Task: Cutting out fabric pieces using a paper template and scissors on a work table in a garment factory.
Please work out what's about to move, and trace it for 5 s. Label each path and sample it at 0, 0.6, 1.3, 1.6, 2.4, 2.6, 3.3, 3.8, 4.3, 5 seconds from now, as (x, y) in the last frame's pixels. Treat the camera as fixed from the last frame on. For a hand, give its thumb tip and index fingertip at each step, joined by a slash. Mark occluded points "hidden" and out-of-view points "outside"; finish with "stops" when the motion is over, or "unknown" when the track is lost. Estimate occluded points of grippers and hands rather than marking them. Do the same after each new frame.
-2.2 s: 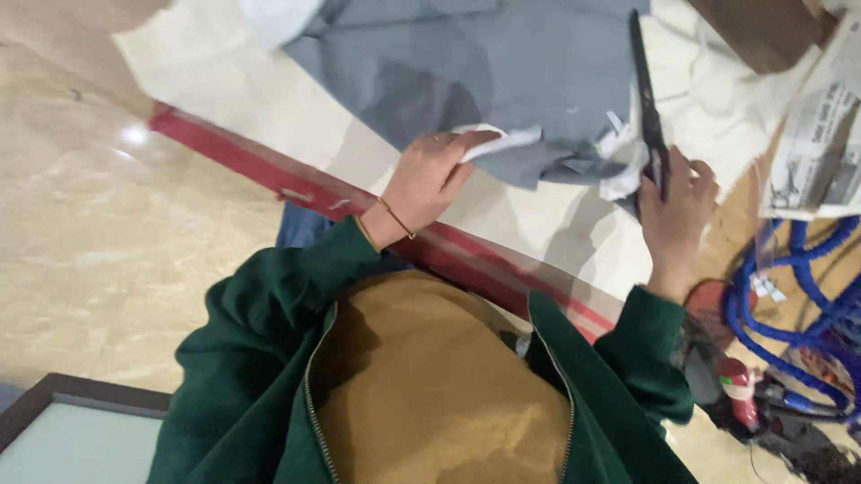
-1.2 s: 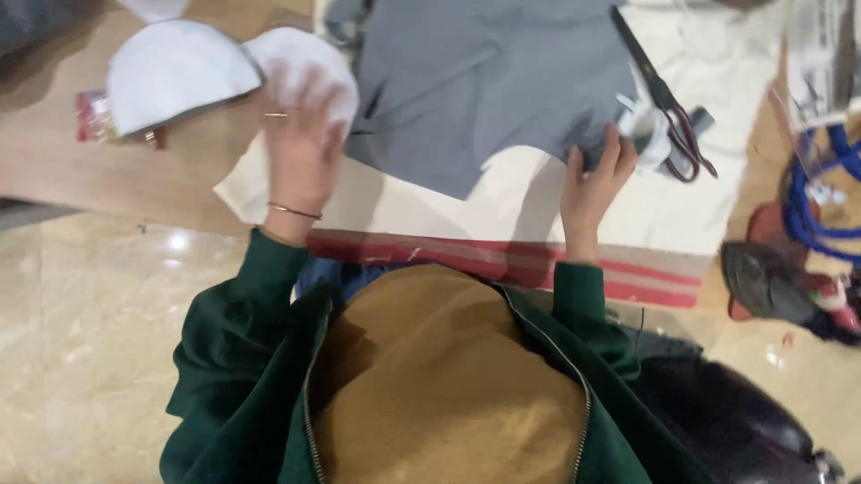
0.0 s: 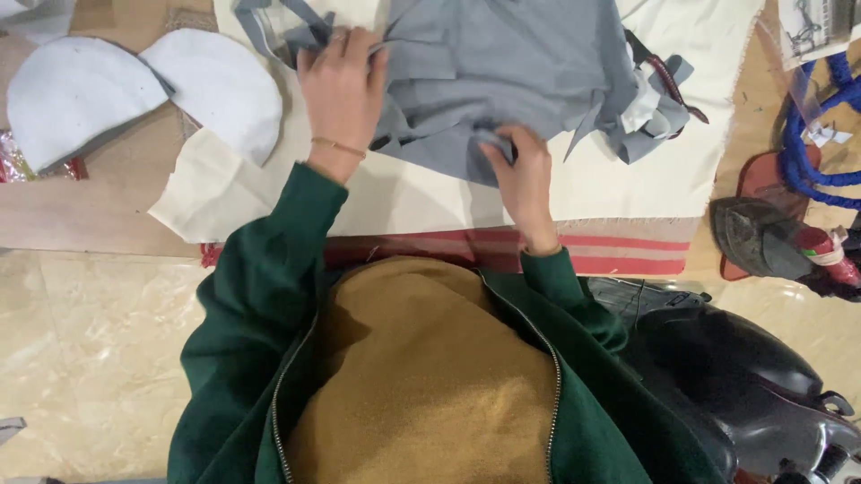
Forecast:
large grey fabric sheet: (498, 67) (442, 90) (436, 92) (437, 93) (442, 84) (446, 84) (443, 80) (443, 80) (443, 80) (437, 89)
white semicircle template: (225, 85) (225, 85) (225, 85) (225, 85) (225, 85) (225, 85) (227, 83) (449, 158) (455, 155) (461, 147)
left hand: (377, 46)/(369, 49) (418, 211)/(395, 167) (380, 187)/(369, 195) (394, 183)/(371, 191) (393, 141)/(375, 153) (385, 149)/(369, 150) (253, 124)/(261, 103) (450, 222)/(453, 202) (413, 197)/(422, 177) (426, 174)/(420, 165)
right hand: (483, 147)/(496, 139) (453, 213)/(458, 202) (460, 84)/(456, 73) (501, 103)/(500, 92) (513, 126)/(527, 112) (526, 147)/(544, 130) (460, 198)/(458, 168) (486, 149)/(488, 138) (499, 148)/(512, 131) (544, 144)/(535, 139)

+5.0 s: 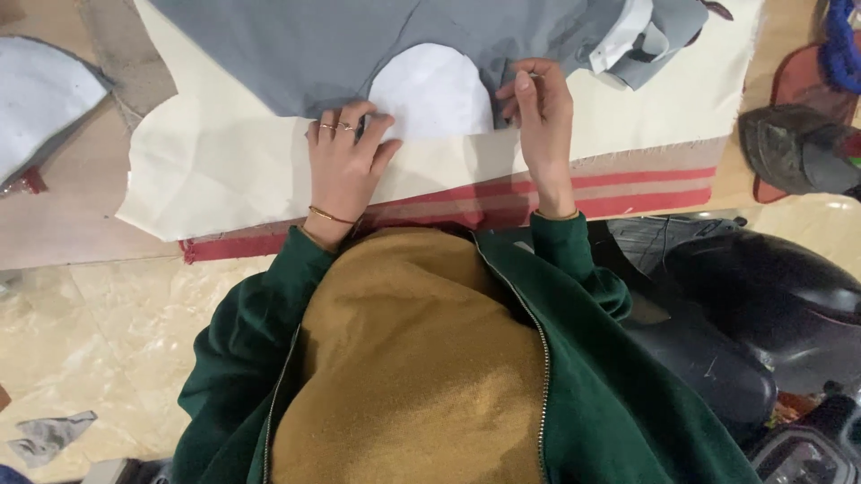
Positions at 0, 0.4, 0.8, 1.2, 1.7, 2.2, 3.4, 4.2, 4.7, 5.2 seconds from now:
large grey fabric sheet: (383, 27) (393, 22) (389, 26) (390, 32) (394, 39) (395, 40) (400, 44) (401, 49) (404, 48) (398, 45)
white semicircle template: (430, 94) (430, 92) (429, 96) (426, 95) (428, 109) (436, 102) (437, 109) (434, 118) (436, 114) (440, 107)
left hand: (397, 132)/(387, 123) (405, 136)/(405, 122) (364, 125)/(357, 117) (350, 126)/(334, 130) (344, 139)/(332, 135) (405, 141)/(400, 144) (361, 122)/(341, 112) (355, 144)/(346, 155) (393, 150)/(380, 127) (407, 140)/(410, 151)
right hand: (523, 75)/(513, 71) (498, 113)/(501, 118) (490, 117)/(498, 124) (488, 113)/(496, 119) (490, 127)/(498, 135) (496, 123)/(500, 129) (495, 131)/(505, 140) (501, 127)/(502, 134) (497, 122)/(502, 129) (514, 130)/(506, 131)

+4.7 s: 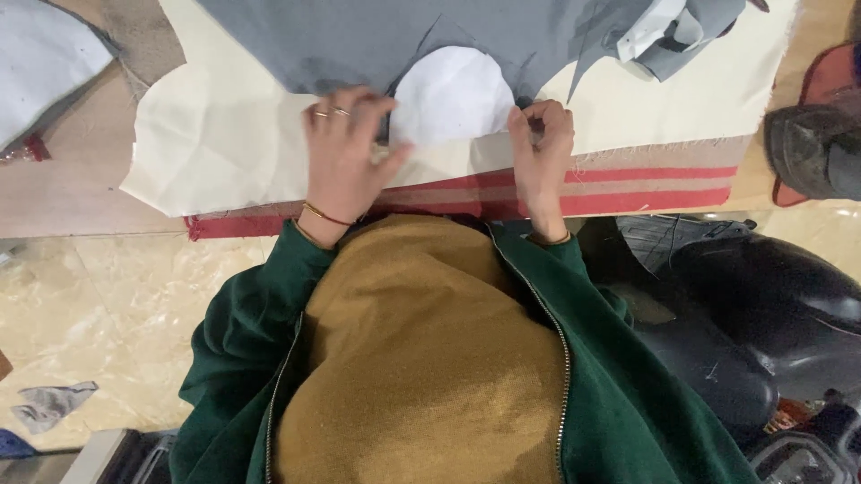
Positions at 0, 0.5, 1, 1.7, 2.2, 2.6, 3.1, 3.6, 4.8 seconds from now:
large grey fabric sheet: (424, 24) (418, 20) (417, 20) (433, 21) (428, 24) (465, 26) stops
left hand: (406, 133)/(394, 108) (422, 122)/(425, 134) (419, 122)/(418, 137) (389, 135)/(390, 115) (394, 136)/(393, 118) (335, 145)/(341, 134) (409, 184)/(416, 155) (450, 180)/(450, 125) (466, 129)/(481, 109)
right hand: (516, 108)/(520, 116) (533, 116)/(524, 118) (514, 122)/(519, 127) (515, 121)/(520, 130) (517, 120)/(526, 100) (417, 175)/(419, 108) (414, 174)/(422, 110) (502, 157)/(545, 97) (496, 179)/(512, 123)

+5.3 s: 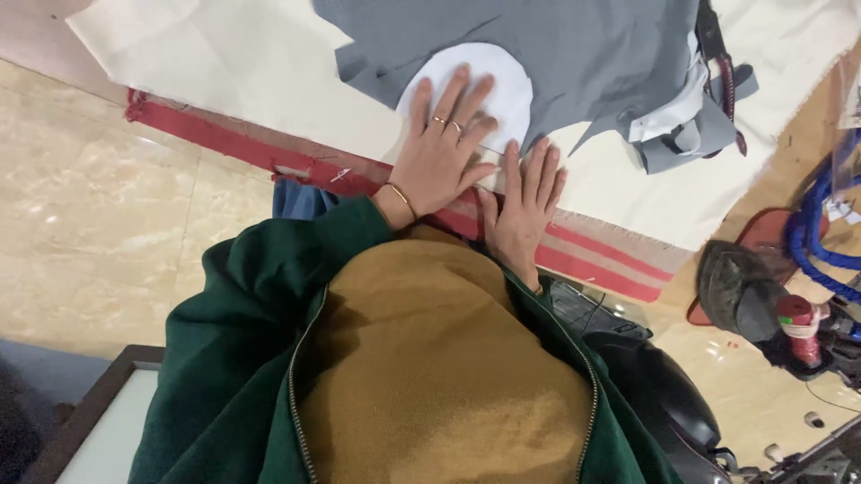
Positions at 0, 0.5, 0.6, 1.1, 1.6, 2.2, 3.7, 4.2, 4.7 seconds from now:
large black tailor's scissors: (712, 38) (712, 38) (731, 53) (714, 36) (769, 37) (853, 189) (701, 231) (552, 259) (529, 232)
bunch of white and grey fabric scraps: (675, 114) (675, 114) (675, 114) (675, 114) (687, 106) (779, 138) hidden hidden hidden
left hand: (499, 166)/(496, 121) (512, 169)/(518, 97) (515, 169)/(521, 98) (506, 169)/(519, 104) (506, 169)/(519, 100) (512, 176)/(533, 111) (512, 171)/(537, 126) (508, 189)/(533, 133) (514, 189)/(528, 122)
right hand: (480, 187)/(514, 145) (699, 163)/(712, 139) (729, 134)/(736, 110) (720, 126)/(738, 86) (784, 88)/(820, 100) (819, 186)/outside (683, 291)/(647, 247) (565, 317)/(513, 270) (527, 280)/(493, 244)

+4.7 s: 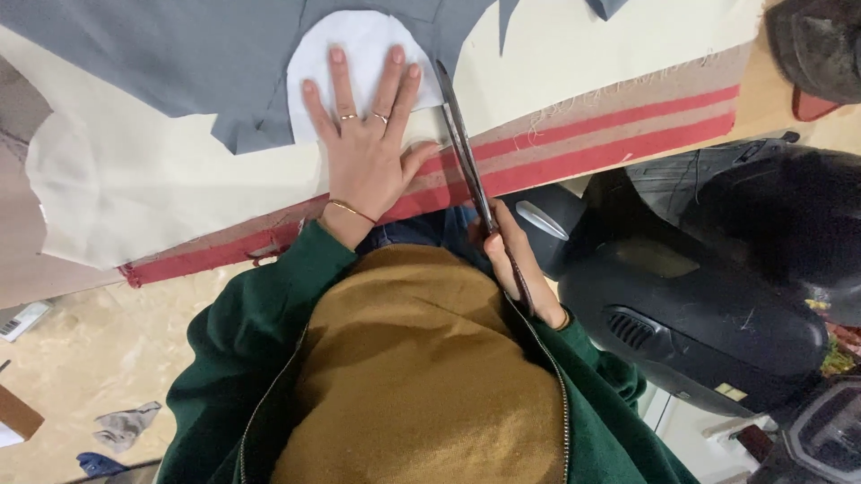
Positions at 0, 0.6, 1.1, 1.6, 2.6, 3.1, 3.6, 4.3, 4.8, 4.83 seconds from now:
large black tailor's scissors: (475, 186) (471, 177) (468, 154) (459, 137) (471, 110) (489, 103) (487, 98) (466, 41) outside outside
left hand: (452, 140)/(419, 63) (444, 139)/(417, 62) (442, 139)/(414, 62) (440, 137)/(410, 60) (445, 107)/(389, 42) (450, 105)/(392, 38) (447, 101)/(385, 34) (446, 109)/(386, 37) (452, 111)/(384, 31) (452, 111)/(383, 30)
right hand: (495, 240)/(464, 208) (486, 221)/(462, 217) (491, 210)/(469, 197) (480, 185)/(467, 192) (501, 153)/(492, 160) (539, 153)/(514, 147) (529, 149)/(512, 139) (526, 78)/(502, 72) (520, 18)/(516, 11) (522, 15)/(527, 4)

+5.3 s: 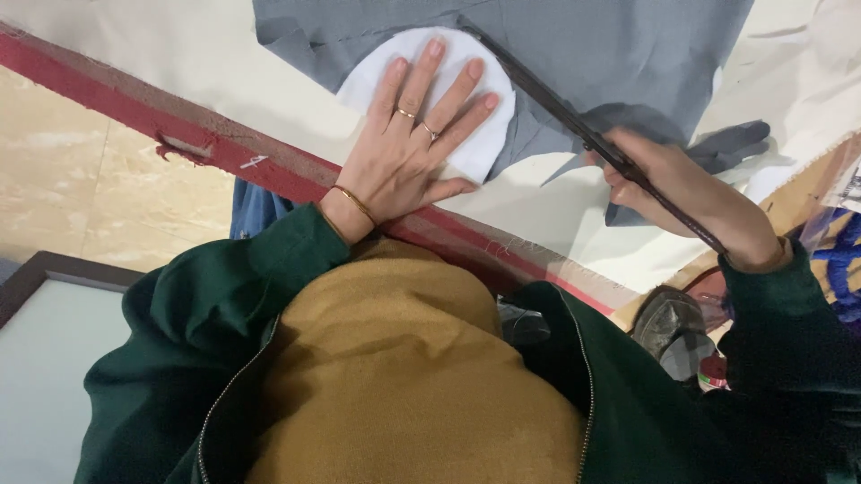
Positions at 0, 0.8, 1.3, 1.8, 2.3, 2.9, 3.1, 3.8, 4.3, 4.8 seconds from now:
large black tailor's scissors: (587, 132) (545, 229) (523, 241) (537, 201) (565, 230) (535, 225) (545, 232) (533, 209) (539, 172) (551, 160)
left hand: (473, 193)/(499, 96) (486, 193)/(503, 103) (483, 196)/(498, 104) (485, 194)/(490, 94) (480, 173)/(492, 91) (456, 151)/(493, 95) (449, 144)/(493, 95) (452, 150)/(491, 96) (439, 152)/(493, 93) (443, 147)/(493, 86)
right hand: (609, 186)/(590, 163) (592, 306)/(528, 267) (558, 314)/(505, 276) (562, 275)/(517, 242) (597, 296)/(526, 258) (576, 304)/(515, 251) (594, 312)/(524, 246) (569, 293)/(511, 229) (568, 245)/(527, 196) (582, 221)/(548, 199)

